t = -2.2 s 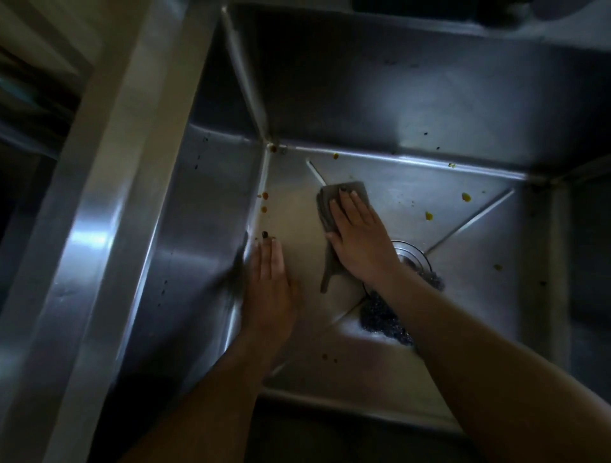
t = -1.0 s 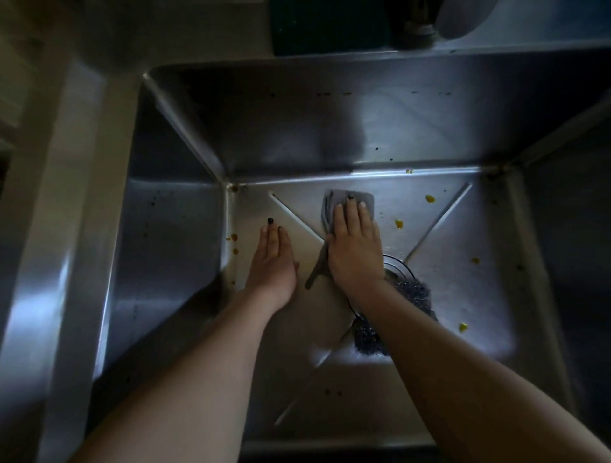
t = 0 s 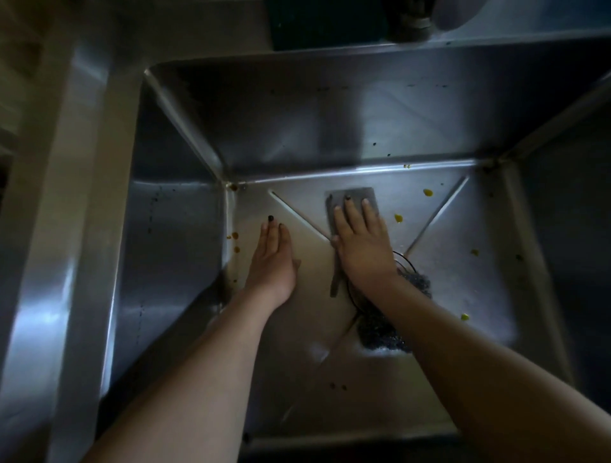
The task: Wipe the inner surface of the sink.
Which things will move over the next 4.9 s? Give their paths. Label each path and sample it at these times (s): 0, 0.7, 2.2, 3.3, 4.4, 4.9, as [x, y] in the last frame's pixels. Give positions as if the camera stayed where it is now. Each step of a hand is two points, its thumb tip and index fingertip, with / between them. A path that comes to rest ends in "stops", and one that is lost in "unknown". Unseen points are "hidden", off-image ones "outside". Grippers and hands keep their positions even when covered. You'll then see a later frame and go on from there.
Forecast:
grey cleaning cloth: [350, 208] [336, 206] [408, 209] [424, 180] [446, 207] [441, 187]
left hand: [291, 252]/[278, 217] [292, 253]/[276, 217] [366, 214]/[358, 186] [375, 212]/[367, 187] [380, 214]/[368, 187] [383, 212]/[368, 187]
right hand: [337, 232]/[338, 200] [316, 229]/[328, 196] [405, 221]/[404, 195] [417, 197]/[422, 173] [432, 228]/[447, 205] [431, 204]/[440, 179]

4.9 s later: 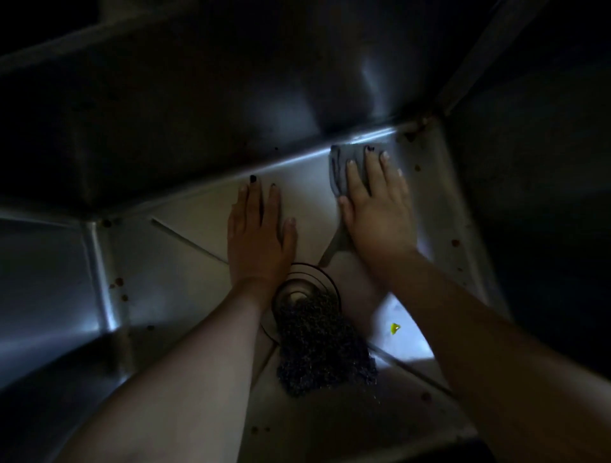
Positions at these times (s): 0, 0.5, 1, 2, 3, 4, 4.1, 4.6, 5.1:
grey cleaning cloth: [355, 169] [387, 200] [377, 161] [364, 183] [391, 233] [428, 216] [429, 216] [461, 308] [440, 246]
left hand: [288, 217]/[270, 186] [287, 219]/[271, 188] [288, 218]/[270, 188] [287, 218]/[270, 186] [290, 226]/[271, 187] [374, 251]/[370, 203] stops
right hand: [345, 194]/[354, 158] [369, 231]/[386, 200] [365, 183]/[375, 148] [346, 215]/[356, 177] [366, 272]/[386, 225] [415, 243]/[432, 206] [414, 242]/[432, 207] [432, 319]/[469, 296] [410, 262]/[439, 233]

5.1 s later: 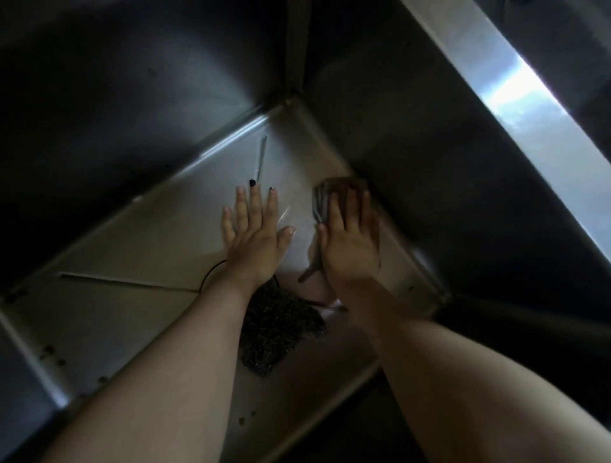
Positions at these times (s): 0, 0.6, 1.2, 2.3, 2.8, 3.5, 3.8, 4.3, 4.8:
grey cleaning cloth: [340, 200] [349, 221] [403, 296] [409, 282] [405, 273] [379, 276] [362, 266] [315, 325] [294, 395]
left hand: [290, 223]/[271, 185] [290, 223]/[271, 185] [291, 226]/[272, 187] [291, 227]/[272, 185] [290, 226]/[272, 186] [275, 222]/[261, 188] [245, 249]/[232, 222] [150, 384]/[135, 340] outside
right hand: [322, 223]/[335, 191] [334, 243]/[350, 212] [364, 303]/[414, 295] [386, 292]/[420, 284] [382, 278]/[417, 269] [379, 283]/[388, 271] [356, 257]/[353, 252] [302, 307]/[305, 264] [261, 382]/[226, 330]

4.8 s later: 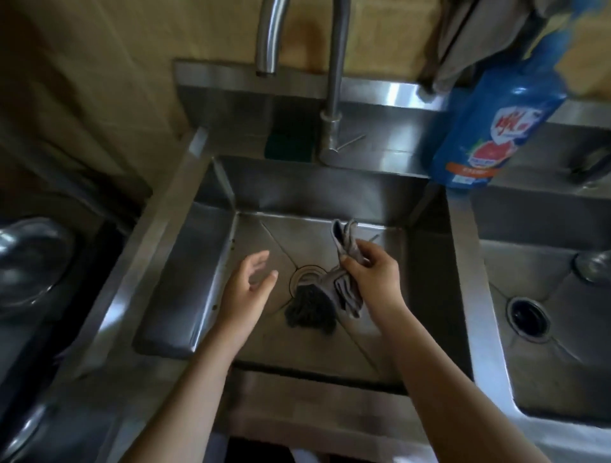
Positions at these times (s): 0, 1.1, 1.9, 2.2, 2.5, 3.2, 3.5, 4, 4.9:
grey cleaning cloth: [344, 269] [275, 323] [256, 336] [249, 333] [228, 326] [227, 340] [206, 342] [237, 340] [230, 333]
left hand: [274, 271]/[270, 251] [196, 361]/[181, 333] [187, 354]/[176, 340] [187, 355]/[179, 344] [187, 354]/[180, 347] [186, 355]/[178, 348] [188, 353]/[181, 347] [189, 353]/[180, 348] [192, 350]/[186, 347]
right hand: [342, 258]/[346, 242] [266, 321]/[258, 301] [277, 356]/[264, 342] [263, 353]/[245, 339] [240, 347]/[221, 329] [241, 360]/[224, 350] [219, 354]/[202, 344] [252, 354]/[240, 344] [248, 348]/[224, 334]

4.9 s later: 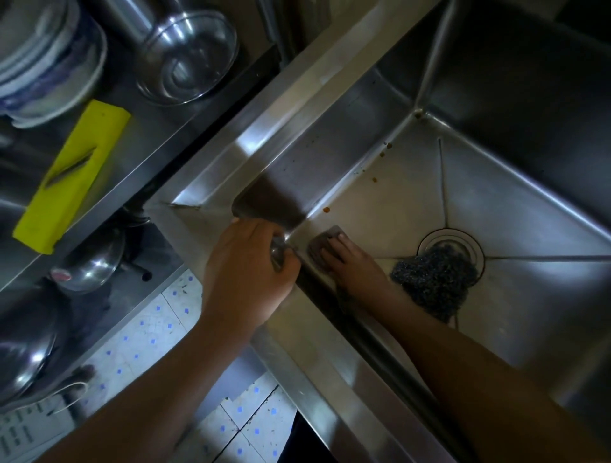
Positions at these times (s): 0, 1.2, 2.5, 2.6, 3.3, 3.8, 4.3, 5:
grey cleaning cloth: [327, 247] [365, 269] [335, 204] [335, 206] [348, 198] [382, 169] [385, 164] [413, 130]
left hand: [286, 252]/[281, 245] [277, 244]/[283, 216] [368, 52]/[390, 23] [368, 52]/[389, 26] [369, 56]/[391, 22] [369, 55]/[391, 18] [369, 55]/[392, 19] [371, 48]/[390, 23]
right hand: [335, 273]/[321, 244] [357, 252]/[373, 235] [338, 199]/[354, 194] [334, 200]/[352, 192] [329, 201]/[354, 187] [366, 170]/[389, 161] [366, 167]/[386, 159] [396, 135]/[417, 127]

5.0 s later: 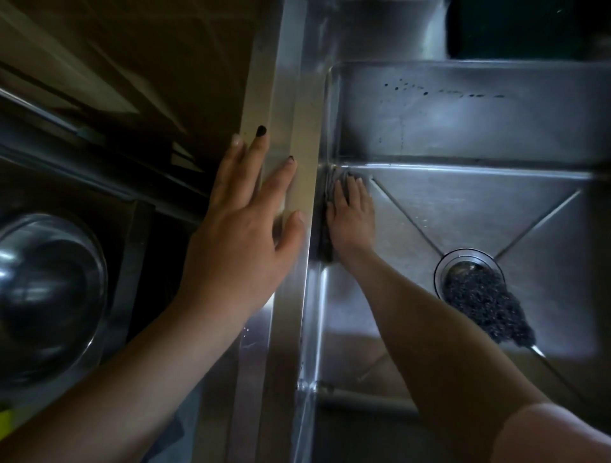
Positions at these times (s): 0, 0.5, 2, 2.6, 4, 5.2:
grey cleaning cloth: [342, 185] [343, 198] [389, 265] [400, 245] [357, 269] [326, 162]
left hand: [302, 205]/[291, 153] [298, 206]/[290, 150] [296, 203]/[289, 151] [295, 202]/[289, 150] [296, 202]/[290, 152] [305, 101]/[312, 64]
right hand: [331, 200]/[342, 178] [334, 214]/[343, 191] [376, 286]/[389, 259] [386, 259]/[403, 236] [359, 292]/[358, 256] [330, 146]/[360, 104]

